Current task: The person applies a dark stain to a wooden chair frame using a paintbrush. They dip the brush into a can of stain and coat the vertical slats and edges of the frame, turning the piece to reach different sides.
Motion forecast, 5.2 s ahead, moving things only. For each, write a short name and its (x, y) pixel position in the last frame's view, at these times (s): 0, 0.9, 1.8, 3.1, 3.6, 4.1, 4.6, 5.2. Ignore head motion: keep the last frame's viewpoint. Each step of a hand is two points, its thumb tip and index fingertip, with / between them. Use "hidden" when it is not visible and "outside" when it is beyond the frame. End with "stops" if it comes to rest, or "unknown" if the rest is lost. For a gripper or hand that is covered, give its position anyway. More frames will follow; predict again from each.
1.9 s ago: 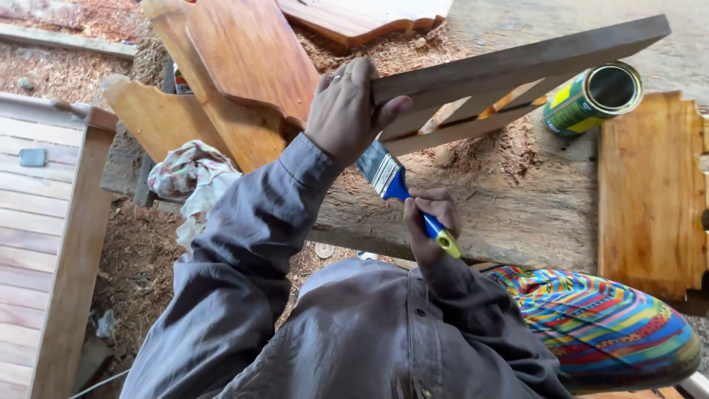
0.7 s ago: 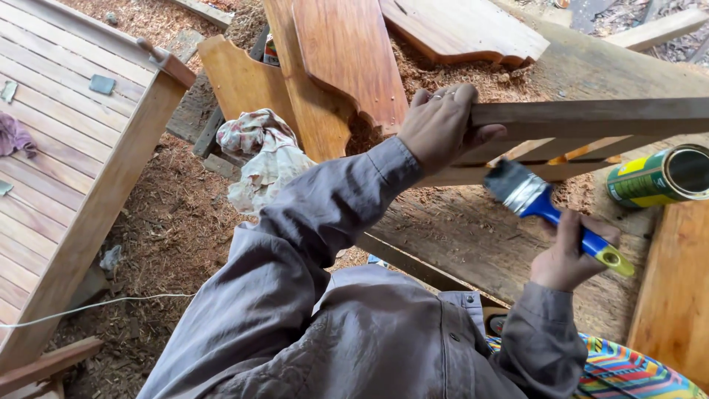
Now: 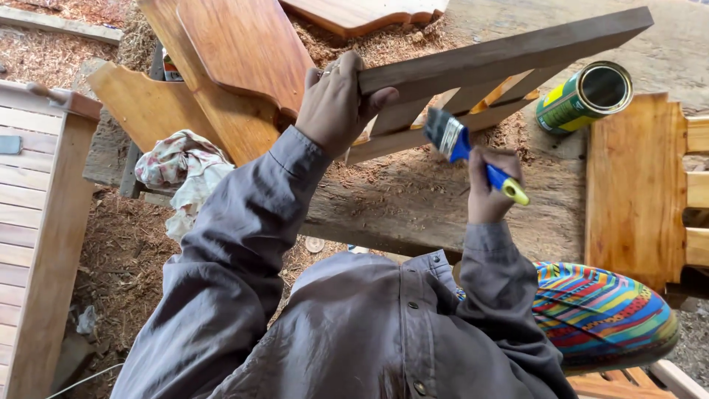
slatted wooden chair frame: (476, 89) (482, 85) (473, 87) (473, 95) (466, 100) (479, 99) stops
blue-handled paintbrush: (465, 151) (459, 135) (422, 177) (388, 178) (503, 181) (473, 157) (463, 166) (532, 125)
left hand: (396, 92)/(360, 75) (404, 84)/(365, 70) (404, 89)/(363, 79) (409, 107)/(368, 100) (390, 119)/(353, 109) (407, 131)/(367, 110) (405, 129)/(366, 109) (400, 124)/(360, 103)
right hand: (475, 153)/(484, 156) (466, 137)/(474, 139) (437, 185)/(445, 196) (387, 173)/(394, 184) (526, 178)/(539, 186) (477, 156)/(487, 161) (448, 177)/(453, 179) (530, 125)/(540, 130)

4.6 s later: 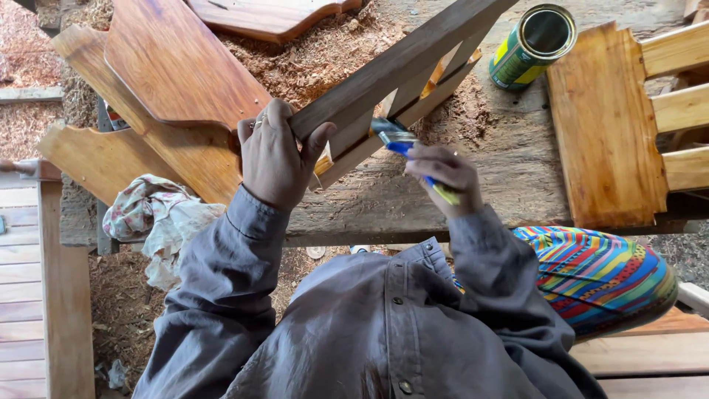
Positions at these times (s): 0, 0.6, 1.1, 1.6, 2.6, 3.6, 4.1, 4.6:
slatted wooden chair frame: (407, 84) (405, 87) (414, 85) (426, 79) (420, 70) (415, 72) (420, 66) (409, 67)
blue-handled paintbrush: (412, 153) (472, 96) (460, 105) (479, 105) (501, 95) (569, 45) (549, 40) (524, 81)
left hand: (336, 133)/(294, 121) (331, 129)/(287, 117) (344, 117)/(300, 104) (358, 113)/(311, 97) (344, 107)/(299, 94) (343, 100)/(305, 92) (336, 101)/(297, 92) (328, 90)/(291, 87)
right hand: (401, 167)/(405, 169) (470, 96)/(481, 99) (452, 107)/(460, 108) (476, 111)/(482, 112) (514, 88)/(526, 101) (597, 57)/(591, 54) (570, 31)/(583, 36) (550, 89)/(552, 102)

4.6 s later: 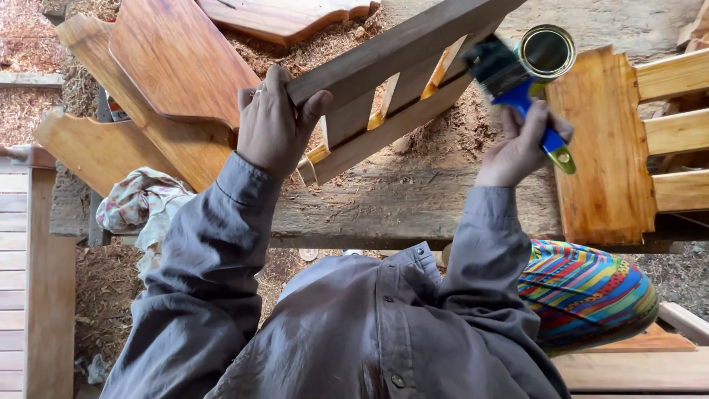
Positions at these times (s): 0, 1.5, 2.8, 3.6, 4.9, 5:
slatted wooden chair frame: (408, 78) (425, 101) hidden (397, 93) (404, 78) (405, 76)
blue-handled paintbrush: (518, 98) (390, 206) (412, 133) (423, 99) (458, 130) (422, 140)
left hand: (327, 95)/(292, 90) (417, 117)/(361, 110) unknown
right hand: (543, 107)/(545, 119) (388, 214)/(395, 230) (397, 145)/(410, 162) (417, 129)/(449, 148) (478, 142)/(490, 156) (439, 147)/(451, 158)

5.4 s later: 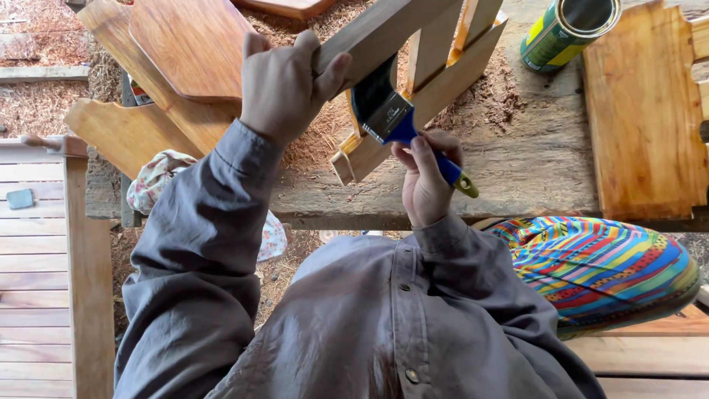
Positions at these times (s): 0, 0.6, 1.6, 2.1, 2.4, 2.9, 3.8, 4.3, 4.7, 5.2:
slatted wooden chair frame: (423, 53) (411, 68) (403, 69) (404, 62) (396, 67) (403, 69) (401, 71) (399, 71) (408, 72) (411, 69)
blue-handled paintbrush: (407, 131) (389, 149) (426, 144) (415, 153) (432, 147) (412, 140) (423, 133) (413, 138) (417, 140) (458, 109)
left hand: (347, 58)/(310, 65) (323, 98)/(291, 101) (318, 101)/(287, 102) (322, 119)/(294, 112) (318, 120)/(289, 111) (336, 133)/(307, 118) (341, 138)/(311, 124) stops
right hand: (419, 142)/(428, 143) (405, 160)/(412, 164) (440, 151)/(448, 161) (418, 153)/(426, 159) (430, 148)/(444, 154) (407, 153)/(410, 157) (416, 144)/(424, 151) (404, 152)/(408, 164) (411, 155)/(416, 167) (473, 112)/(481, 129)

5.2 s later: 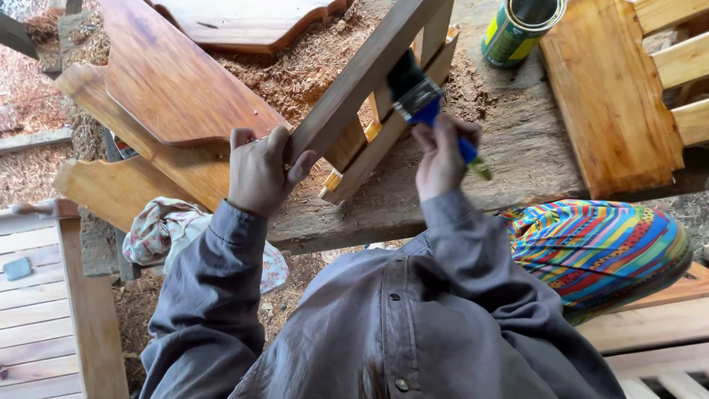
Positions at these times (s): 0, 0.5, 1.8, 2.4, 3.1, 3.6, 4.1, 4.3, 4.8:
blue-handled paintbrush: (429, 113) (412, 143) (449, 124) (433, 113) (435, 132) (462, 100) (463, 83) (451, 84) (432, 100)
left hand: (318, 159)/(286, 149) (302, 158)/(272, 150) (308, 168)/(277, 157) (310, 167)/(280, 156) (311, 172)/(281, 160) (301, 162)/(276, 156) (304, 162)/(276, 163) (303, 161)/(277, 163) (315, 174)/(285, 161)
right hand: (443, 114)/(454, 128) (426, 141)/(438, 145) (459, 115)/(468, 128) (447, 110)/(441, 124) (439, 122)/(440, 133) (464, 89)/(469, 101) (454, 88)/(459, 76) (442, 93)/(447, 80) (423, 108)/(434, 111)

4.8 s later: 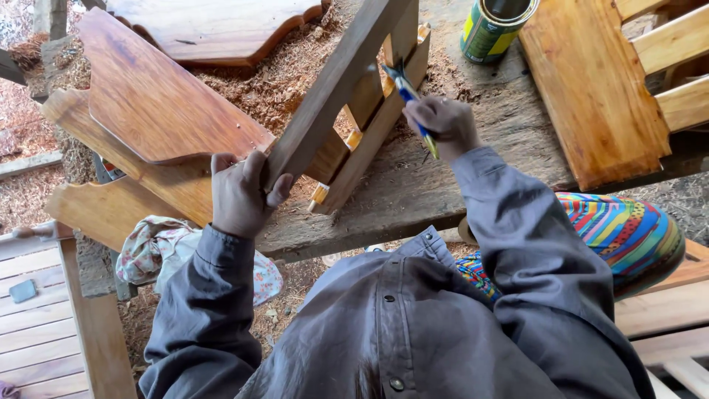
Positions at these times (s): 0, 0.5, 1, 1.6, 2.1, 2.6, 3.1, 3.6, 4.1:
slatted wooden chair frame: (357, 89) (354, 95) (353, 96) (351, 101) (353, 99) (363, 99) (372, 89) (387, 83) (392, 67)
blue-handled paintbrush: (410, 101) (402, 111) (396, 115) (422, 92) (416, 108) (427, 104) (459, 81) outside outside
left hand: (295, 183)/(265, 171) (298, 182)/(267, 175) (299, 178)/(268, 171) (307, 184)/(276, 173) (310, 189)/(279, 175) (304, 181)/(273, 174) (306, 174)/(283, 140) (335, 194)/(316, 137) (337, 188)/(321, 135)
right hand: (402, 110)/(412, 112) (398, 128)/(396, 121) (404, 134)/(393, 124) (420, 102)/(429, 92) (417, 123)/(424, 117) (430, 127)/(435, 113) (457, 94)/(460, 94) outside outside

